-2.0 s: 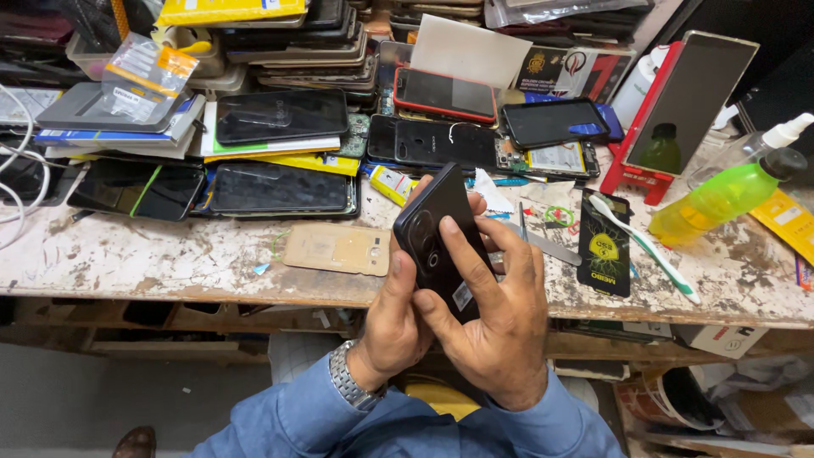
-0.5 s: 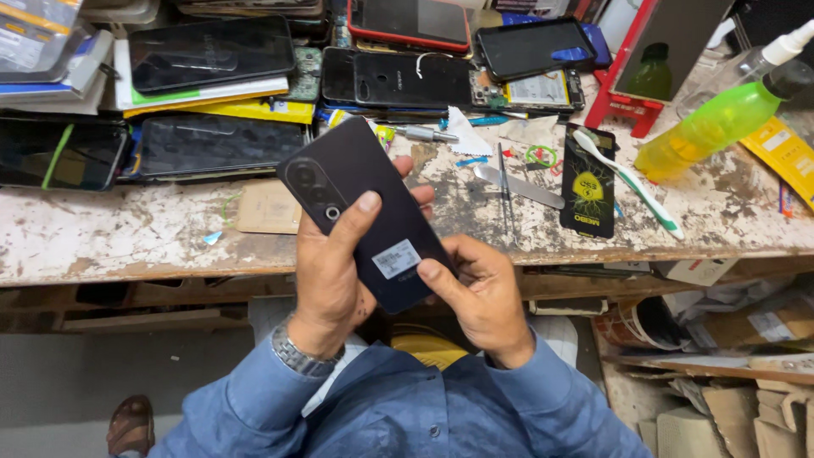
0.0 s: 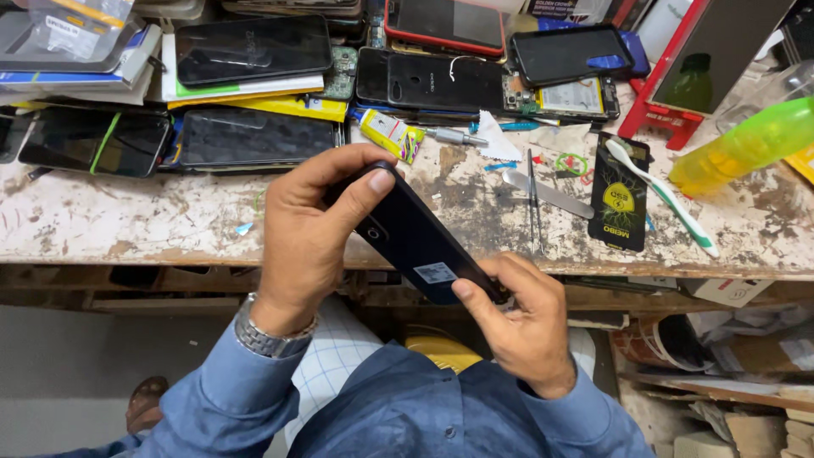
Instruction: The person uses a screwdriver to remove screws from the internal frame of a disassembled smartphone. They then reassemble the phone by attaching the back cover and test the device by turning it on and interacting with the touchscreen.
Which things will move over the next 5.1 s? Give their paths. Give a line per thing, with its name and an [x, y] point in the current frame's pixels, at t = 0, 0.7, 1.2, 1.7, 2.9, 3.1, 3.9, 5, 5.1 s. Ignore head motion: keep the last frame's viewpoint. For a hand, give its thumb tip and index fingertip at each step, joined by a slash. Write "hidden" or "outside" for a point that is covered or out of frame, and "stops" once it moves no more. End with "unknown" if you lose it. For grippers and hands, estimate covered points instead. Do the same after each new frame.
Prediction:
dark navy smartphone with white sticker: [413, 239] [409, 257] [428, 276] [398, 278] [547, 282] [576, 293] [624, 282] [579, 208] [552, 210]
black protective phone case: [571, 53] [571, 53] [571, 53] [571, 53] [571, 53] [571, 53] [555, 51] [503, 152] [499, 173]
left hand: [382, 183]/[388, 164] [358, 200]/[362, 174] [402, 305]/[364, 210] [373, 303]/[319, 219] [516, 229]/[542, 188] [553, 231]/[577, 203] [554, 32]/[548, 20] [493, 170]/[483, 114] [493, 224]/[479, 146]
right hand: [459, 286]/[470, 278] [465, 288]/[470, 275] [496, 292]/[485, 282] [440, 359]/[475, 273] [613, 300]/[510, 279] [643, 313]/[537, 280] [687, 320]/[588, 258] [554, 275]/[601, 196] [520, 268]/[598, 191]

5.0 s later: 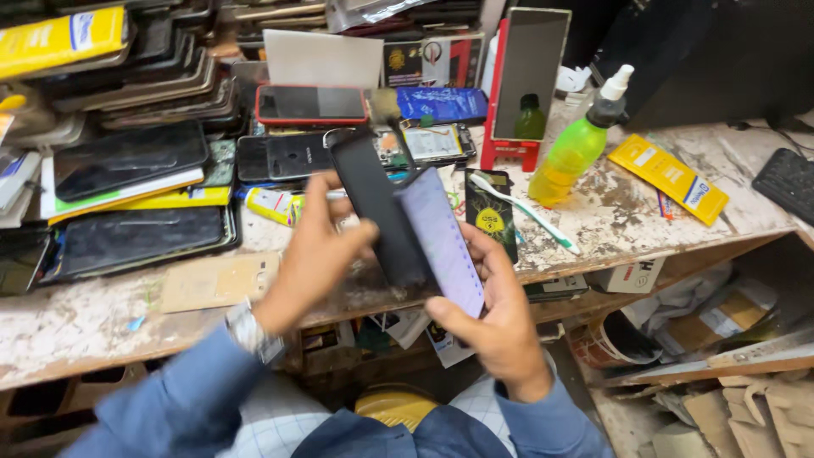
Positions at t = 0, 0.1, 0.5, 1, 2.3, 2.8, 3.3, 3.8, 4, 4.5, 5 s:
dark navy smartphone with white sticker: [441, 242] [419, 248] [390, 266] [381, 275] [359, 305] [349, 297] [344, 282] [343, 292] [347, 289] [348, 290] [260, 295]
black protective phone case: [382, 207] [378, 226] [368, 263] [366, 271] [355, 301] [346, 294] [343, 281] [341, 292] [342, 291] [341, 293] [250, 300]
left hand: [372, 225]/[355, 180] [380, 271]/[356, 207] [377, 291]/[362, 233] [347, 284]/[351, 244] [301, 246]/[316, 250] [271, 243]/[293, 247] [247, 254]/[267, 249] [249, 268]/[282, 249] [250, 271]/[285, 253] [247, 270]/[287, 247] [167, 335]/[248, 229]
right hand: [431, 304]/[462, 227] [405, 305]/[452, 224] [387, 318]/[424, 236] [469, 307]/[442, 290] [438, 335]/[438, 301] [413, 347]/[416, 327] [413, 319]/[411, 299] [423, 321]/[436, 276] [427, 314]/[438, 272] [429, 312]/[439, 275] [376, 347]/[369, 307]

